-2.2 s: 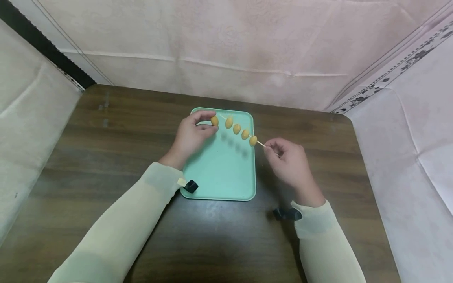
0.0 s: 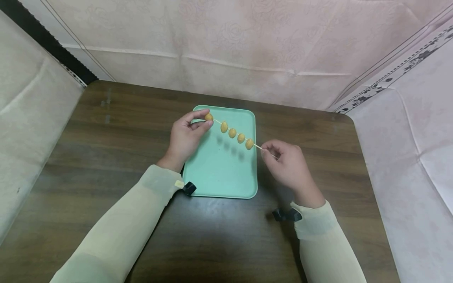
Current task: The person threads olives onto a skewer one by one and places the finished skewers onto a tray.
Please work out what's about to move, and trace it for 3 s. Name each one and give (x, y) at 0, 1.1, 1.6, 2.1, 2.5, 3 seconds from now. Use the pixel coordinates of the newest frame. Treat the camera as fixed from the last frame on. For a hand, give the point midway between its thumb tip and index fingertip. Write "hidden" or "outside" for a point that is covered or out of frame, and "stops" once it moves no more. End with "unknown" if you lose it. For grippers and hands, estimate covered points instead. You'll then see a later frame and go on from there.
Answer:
wooden skewer with yellow olives: (241, 138) (239, 138) (238, 139) (239, 140) (234, 146) (232, 146)
yellow olive: (209, 117) (212, 120) (214, 122) (216, 124) stops
left hand: (209, 116) (212, 120) (214, 123) (215, 125) (215, 127) (213, 128)
right hand: (261, 150) (258, 150) (258, 151) (257, 152) (250, 164) (247, 166)

